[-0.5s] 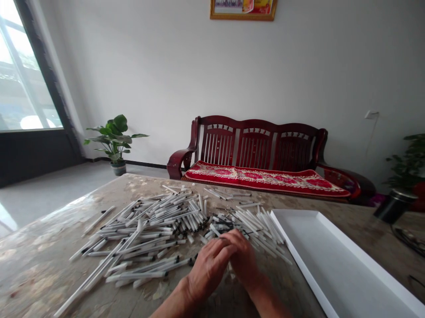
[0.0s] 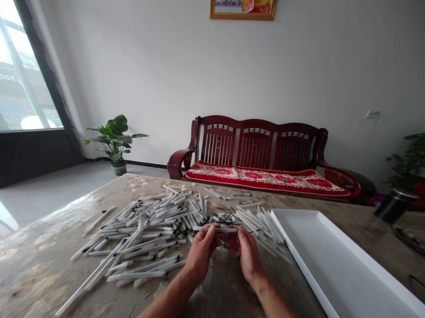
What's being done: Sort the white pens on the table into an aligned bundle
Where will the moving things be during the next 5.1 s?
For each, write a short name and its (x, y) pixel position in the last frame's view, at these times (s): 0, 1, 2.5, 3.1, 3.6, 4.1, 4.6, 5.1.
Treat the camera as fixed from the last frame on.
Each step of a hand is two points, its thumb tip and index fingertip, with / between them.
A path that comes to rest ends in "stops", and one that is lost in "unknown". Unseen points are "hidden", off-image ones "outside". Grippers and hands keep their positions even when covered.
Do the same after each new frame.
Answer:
white pen: (215, 229) (213, 229) (214, 229) (207, 226) (206, 224) (215, 227) hidden hidden
left hand: (216, 227)/(219, 227) (215, 225)/(214, 227) (214, 223)/(213, 226) (208, 222)/(209, 224) (208, 220)/(208, 223) (210, 221)/(212, 215) (201, 216)/(202, 218) (201, 228)/(203, 218)
right hand: (240, 227)/(231, 233) (233, 229)/(231, 230) (234, 228)/(232, 232) (241, 227)/(238, 228) (248, 224)/(243, 224) (234, 228)/(232, 243) (241, 227)/(238, 230) (253, 223)/(254, 218)

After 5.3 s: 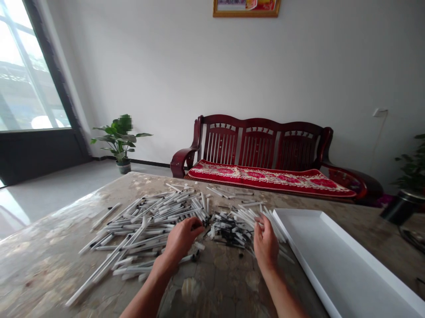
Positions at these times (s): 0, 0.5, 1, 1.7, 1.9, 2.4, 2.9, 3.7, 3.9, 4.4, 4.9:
white pen: hidden hidden (211, 232) (208, 233) (209, 234) (210, 233) (209, 233) (210, 234) (207, 233) (206, 232) (201, 226)
left hand: (202, 228)/(202, 228) (181, 259)/(186, 256) (211, 238)/(214, 240) (221, 235)/(223, 237) (222, 236)/(223, 238) (222, 234)/(223, 236) (221, 235)/(222, 236) (221, 234)/(223, 236) (220, 233)/(221, 233) (219, 232)/(221, 231) (199, 214)/(200, 213)
right hand: (257, 223)/(258, 214) (247, 229)/(241, 223) (232, 234)/(227, 233) (230, 233)/(227, 234) (231, 233)/(228, 239) (231, 233)/(228, 232) (231, 231)/(229, 236) (233, 230)/(230, 233) (239, 227)/(236, 231) (238, 228)/(235, 231) (246, 224)/(243, 224)

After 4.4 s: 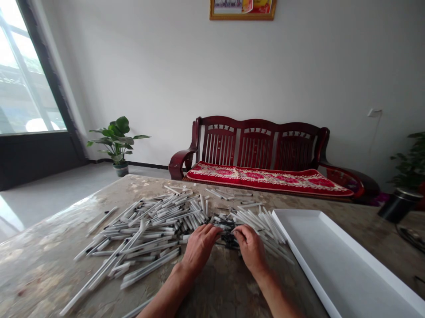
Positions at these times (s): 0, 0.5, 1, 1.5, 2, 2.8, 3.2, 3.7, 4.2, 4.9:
white pen: (205, 234) (200, 228) (213, 228) (203, 223) hidden hidden hidden hidden hidden hidden
white pen: (137, 310) (137, 310) (137, 310) (137, 310) (137, 310) (137, 310) (154, 284) (202, 230) (205, 233) (209, 236)
left hand: (218, 234)/(221, 233) (198, 217)/(199, 216) (204, 218)/(201, 219) (197, 214)/(193, 219) (209, 220)/(203, 216) (174, 270)/(176, 262) (163, 272)/(173, 269) (203, 235)/(212, 231) (212, 246)/(214, 250) (220, 238)/(223, 239)
right hand: (237, 229)/(234, 232) (245, 226)/(242, 226) (226, 233)/(221, 245) (234, 231)/(232, 227) (239, 230)/(235, 229) (241, 234)/(235, 230) (232, 243)/(225, 241) (230, 238)/(220, 233) (234, 248)/(225, 248) (232, 230)/(232, 243)

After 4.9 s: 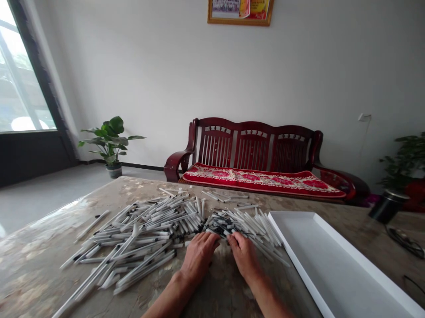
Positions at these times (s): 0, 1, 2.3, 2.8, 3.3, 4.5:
white pen: (205, 240) (204, 238) (196, 215) (209, 233) (197, 227) hidden
left hand: (216, 242)/(219, 242) (214, 239)/(216, 238) (203, 221)/(204, 219) (205, 223)/(203, 227) (196, 224)/(195, 226) (199, 223)/(198, 224)
right hand: (228, 233)/(229, 246) (226, 232)/(225, 239) (228, 233)/(225, 228) (222, 236)/(220, 248) (232, 232)/(231, 228) (266, 221)/(266, 220)

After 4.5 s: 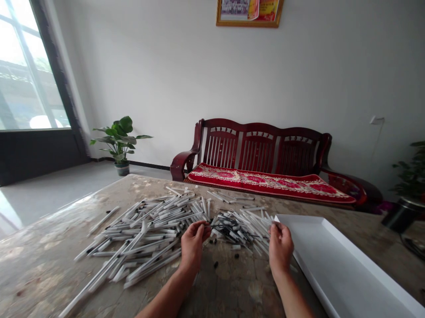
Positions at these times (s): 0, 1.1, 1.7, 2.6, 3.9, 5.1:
white pen: hidden hidden hidden (203, 241) (216, 237) (214, 235)
left hand: (206, 224)/(205, 224) (195, 233)/(194, 234) (166, 252)/(173, 250) (214, 246)/(220, 245) (217, 231)/(215, 233) (216, 229)/(214, 232)
right hand: (273, 225)/(273, 224) (264, 231)/(261, 224) (228, 265)/(226, 273) (231, 242)/(225, 239) (234, 236)/(233, 249) (235, 233)/(231, 239)

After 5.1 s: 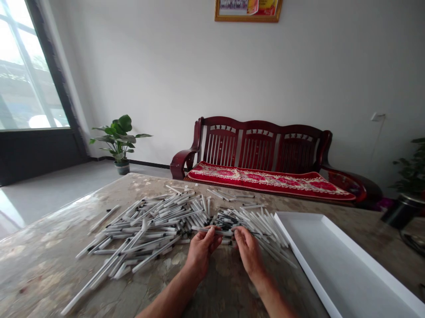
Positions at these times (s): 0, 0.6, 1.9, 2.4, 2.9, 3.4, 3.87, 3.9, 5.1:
white pen: (214, 232) (210, 232) (195, 226) (218, 233) (216, 230) hidden hidden hidden hidden
left hand: (216, 227)/(214, 230) (212, 227)/(211, 232) (199, 222)/(199, 223) (222, 231)/(221, 231) (205, 219)/(207, 223) (212, 230)/(212, 222) (216, 248)/(216, 241) (215, 248)/(216, 241) (222, 242)/(223, 242)
right hand: (235, 231)/(231, 236) (231, 234)/(227, 233) (253, 224)/(251, 226) (231, 234)/(228, 242) (231, 235)/(230, 246) (252, 227)/(252, 226) (265, 228)/(265, 227) (266, 229)/(265, 226) (233, 234)/(233, 242)

